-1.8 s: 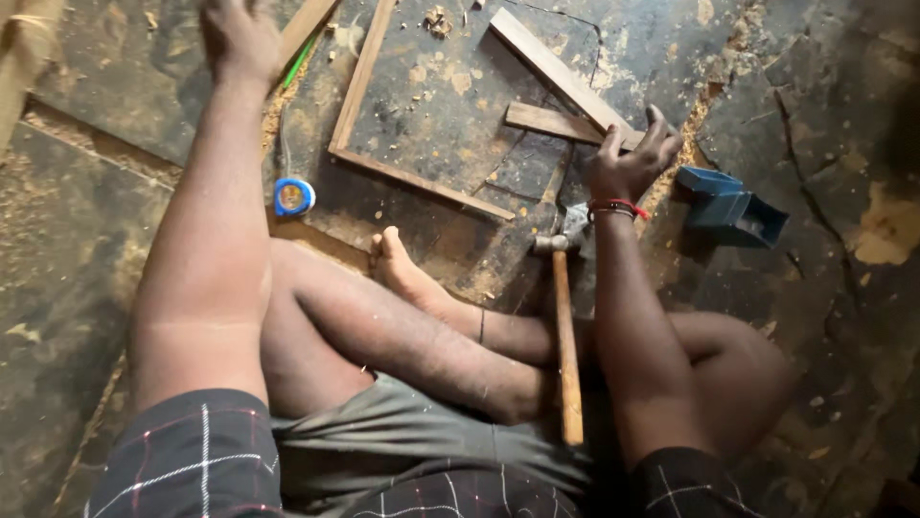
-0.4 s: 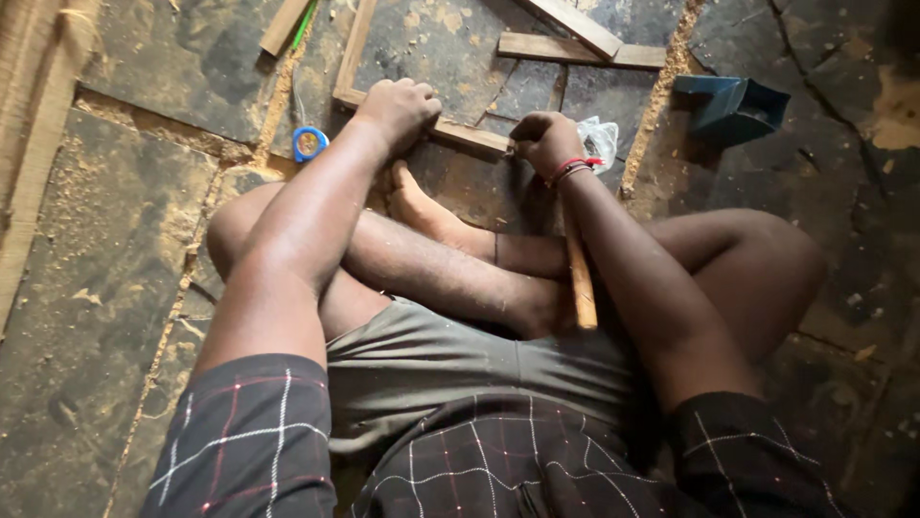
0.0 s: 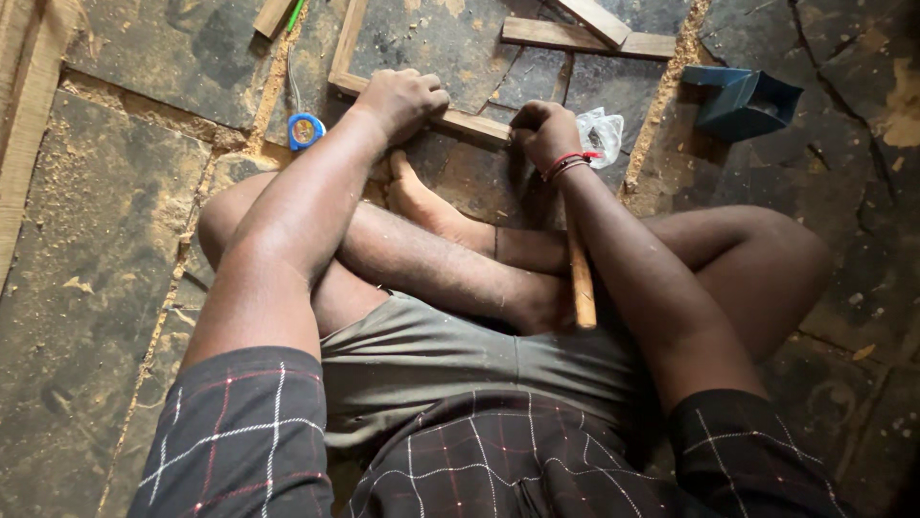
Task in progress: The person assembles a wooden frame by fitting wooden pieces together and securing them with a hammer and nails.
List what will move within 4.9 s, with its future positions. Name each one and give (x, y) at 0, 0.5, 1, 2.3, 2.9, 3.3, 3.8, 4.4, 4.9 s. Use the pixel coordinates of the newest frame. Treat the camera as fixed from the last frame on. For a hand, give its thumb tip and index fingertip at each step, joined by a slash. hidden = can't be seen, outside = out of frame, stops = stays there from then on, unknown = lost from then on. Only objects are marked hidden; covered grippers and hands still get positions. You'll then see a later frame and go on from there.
L-shaped wooden frame: (354, 86) (365, 100) (379, 110) (391, 101) (400, 57) (394, 49) stops
flat wooden strip: (451, 117) (464, 96) (449, 106) (454, 97) (473, 59) (487, 39) (466, 47) (461, 41) (470, 52)
left hand: (431, 105)/(436, 106) (440, 94)/(446, 93) (364, 96)/(356, 91) (359, 94)/(356, 87) (367, 52)/(362, 29) (351, 31)/(356, 19) (362, 46)/(354, 12) (374, 50)/(360, 6) (368, 53)/(357, 8)
right hand: (518, 133)/(517, 126) (528, 113)/(532, 102) (532, 105)/(533, 103) (545, 96)/(552, 99) (559, 82)/(571, 54) (575, 72)/(579, 51) (558, 73)/(564, 49) (559, 75)/(568, 50) (554, 82)/(559, 58)

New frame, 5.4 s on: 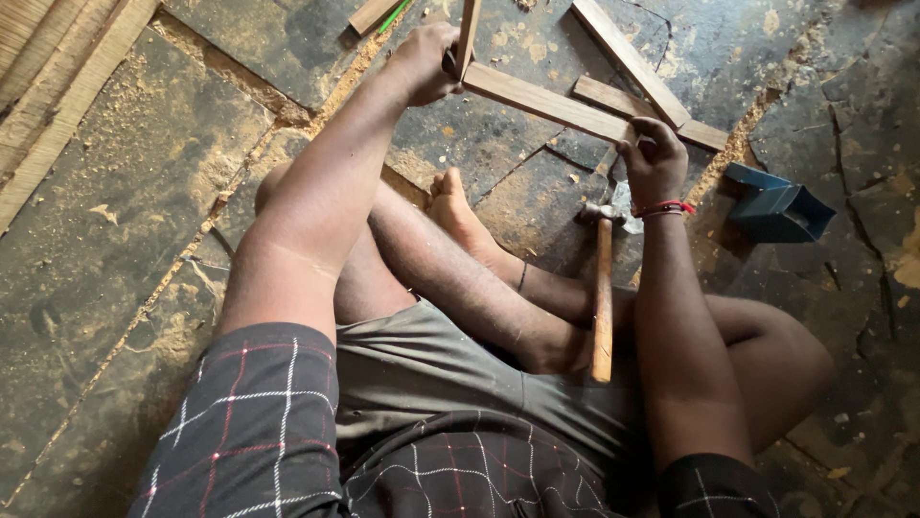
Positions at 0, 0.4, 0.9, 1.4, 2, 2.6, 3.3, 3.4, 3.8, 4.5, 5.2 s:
L-shaped wooden frame: (486, 82) (479, 84) (467, 109) (466, 110) (449, 145) (444, 144) (555, 5) (563, 31) (580, 34) (621, 19) (589, 50)
flat wooden strip: (552, 102) (543, 104) (539, 115) (563, 109) (529, 145) (603, 108) (619, 84) (614, 89) (640, 50) stops
left hand: (461, 73)/(455, 66) (457, 28)/(460, 51) (439, 110)/(435, 98) (429, 118)/(433, 101) (420, 141)/(424, 138) (416, 136)/(419, 131) (497, 20)/outside (516, 31)/outside (523, 50)/(530, 7) (542, 79)/(555, 85) (564, 89)/(575, 103)
right hand: (618, 143)/(630, 121) (611, 142)/(619, 129) (617, 145)/(619, 125) (633, 140)/(642, 108) (596, 149)/(591, 152) (670, 128)/(652, 142) (616, 139)/(613, 146) (611, 140)/(614, 143) (672, 113)/(706, 64) (828, 104)/(845, 98) (644, 192)/(674, 165)

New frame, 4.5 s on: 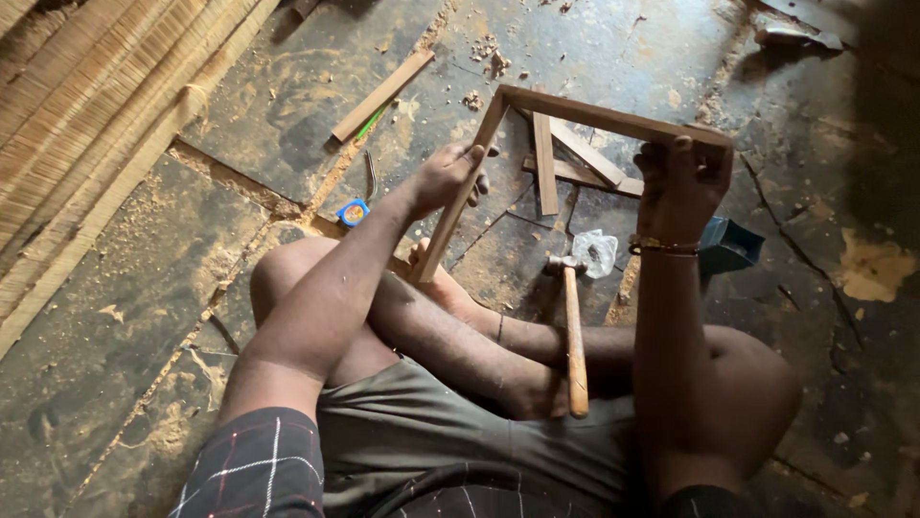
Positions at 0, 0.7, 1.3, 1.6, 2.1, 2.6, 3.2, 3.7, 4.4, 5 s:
L-shaped wooden frame: (532, 101) (514, 124) (496, 102) (502, 110) (505, 113) (495, 125) (498, 126) (496, 138) stops
wooden-handled hammer: (574, 331) (574, 331) (574, 331) (574, 331) (574, 331) (574, 331) (574, 331) (574, 331) (569, 288) (545, 177)
left hand: (483, 149)/(496, 155) (501, 153)/(512, 164) (500, 161)/(521, 178) (506, 165)/(524, 186) (519, 166)/(531, 188) (464, 124)/(479, 108) (465, 123)/(478, 114) (473, 125)/(483, 107) (481, 124)/(493, 120) (479, 122)/(489, 115)
right hand: (687, 136)/(699, 132) (555, 194)/(568, 170) (525, 170)/(527, 143) (525, 168)/(528, 143) (529, 169)/(531, 150) (517, 176)/(523, 156) (514, 176)/(530, 158) (512, 182)/(525, 157) (553, 267)/(562, 237) (585, 205)/(573, 143)

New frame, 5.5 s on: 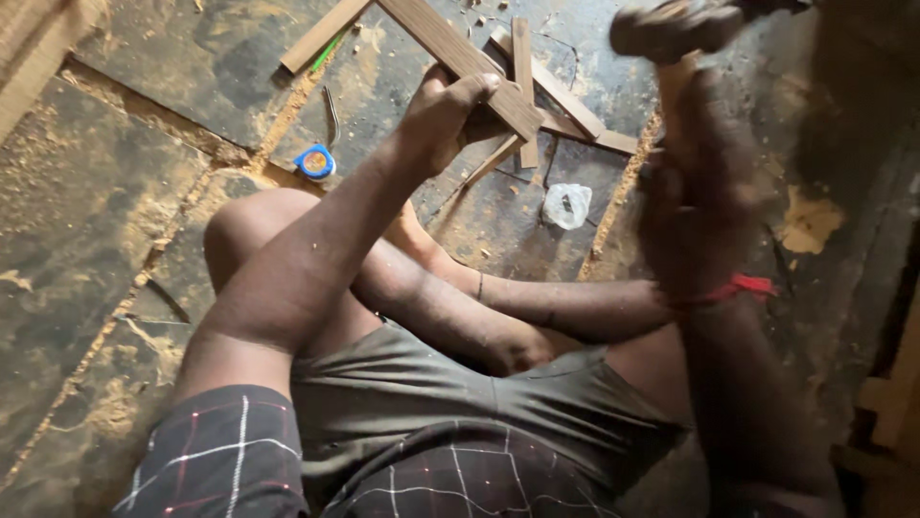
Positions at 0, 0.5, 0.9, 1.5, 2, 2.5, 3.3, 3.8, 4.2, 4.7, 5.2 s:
L-shaped wooden frame: (503, 98) (506, 98) (504, 100) (502, 101) (471, 93) (575, 140) (756, 184) (746, 168) (732, 167) (652, 157) (570, 135)
flat wooden strip: (525, 83) (525, 83) (525, 83) (525, 83) (525, 83) (525, 83) (490, 76) (472, 53) (483, 67) stops
flat wooden strip: (328, 29) (328, 29) (328, 29) (328, 29) (328, 29) (328, 29) (328, 29) (328, 29) (347, 4) outside (463, 135)
wooden-handled hammer: (687, 137) (612, 177) (611, 183) (607, 234) (551, 294) (547, 301) stops
left hand: (487, 79)/(495, 74) (496, 82)/(498, 76) (494, 83)/(503, 81) (485, 83)/(497, 86) (447, 62)/(464, 69) (607, 172)/(615, 125) (494, 126)/(504, 119) (437, 118)/(447, 85) (327, 71)/(321, 30) (326, 54)/(300, 26) (446, 98)/(422, 70)
right hand: (669, 169)/(701, 96) (600, 179)/(592, 132) (599, 197)/(591, 144) (589, 223)/(608, 178) (528, 278)/(523, 255) (570, 214)/(584, 189) (723, 201)/(727, 201) (713, 189)/(715, 187) (705, 195)/(707, 181) (638, 184)/(646, 170) (592, 167)/(602, 138)

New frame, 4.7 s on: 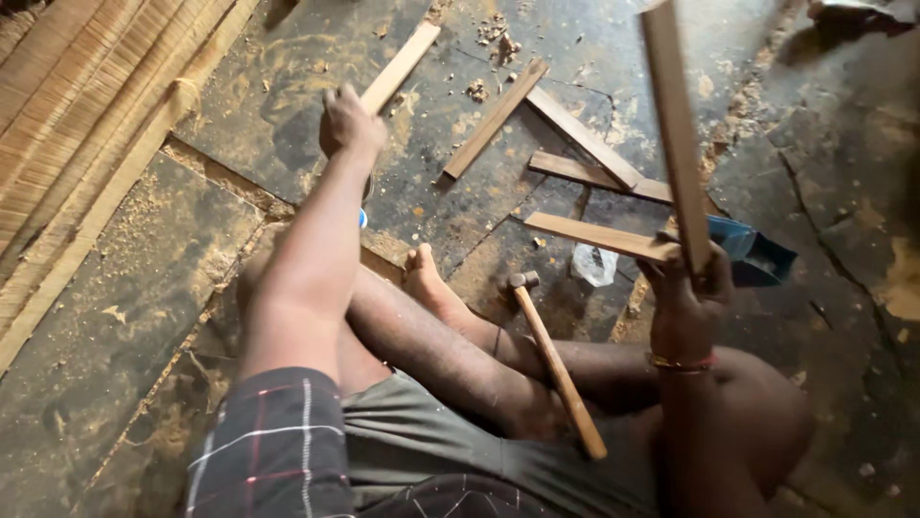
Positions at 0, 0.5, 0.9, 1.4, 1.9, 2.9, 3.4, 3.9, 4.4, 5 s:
L-shaped wooden frame: (691, 223) (594, 201) (575, 181) (573, 172) (575, 174) (567, 133) (541, 133) (536, 132) (544, 130) (534, 130)
flat wooden strip: (391, 78) (432, 251) (378, 237) (356, 233) (360, 223) (375, 232) (348, 219) (341, 210) (349, 229) (358, 212)
left hand: (372, 120)/(349, 98) (458, 174)/(435, 148) (438, 178)/(420, 139) (427, 164)/(412, 132) (425, 160)/(410, 132) (400, 157)/(386, 131) (375, 151)/(366, 131) (374, 148)/(355, 135) (385, 158)/(370, 140) (373, 144)/(360, 123)
right hand: (675, 252)/(685, 237) (619, 235)/(629, 204) (620, 218)/(625, 174) (629, 204)/(633, 160) (624, 204)/(633, 159) (627, 143)/(631, 120) (598, 146)/(600, 122) (602, 143)/(604, 123) (611, 138)/(611, 119) (597, 146)/(600, 128)

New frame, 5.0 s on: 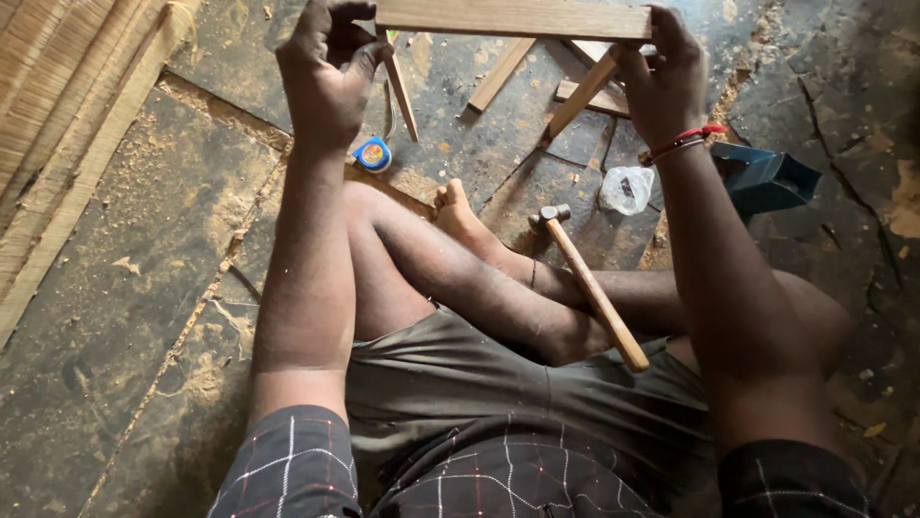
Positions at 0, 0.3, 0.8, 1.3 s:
L-shaped wooden frame: (561, 17) (547, 34) (555, 32) (525, 69)
flat wooden strip: (398, 83) (397, 89) (401, 95) (446, 107)
left hand: (381, 36)/(367, 6) (398, 50)/(380, 19) (406, 44)/(383, 12) (375, 29)/(357, 31)
right hand: (624, 40)/(628, 17) (610, 54)/(614, 36) (580, 111)/(599, 78) (499, 172)/(509, 148)

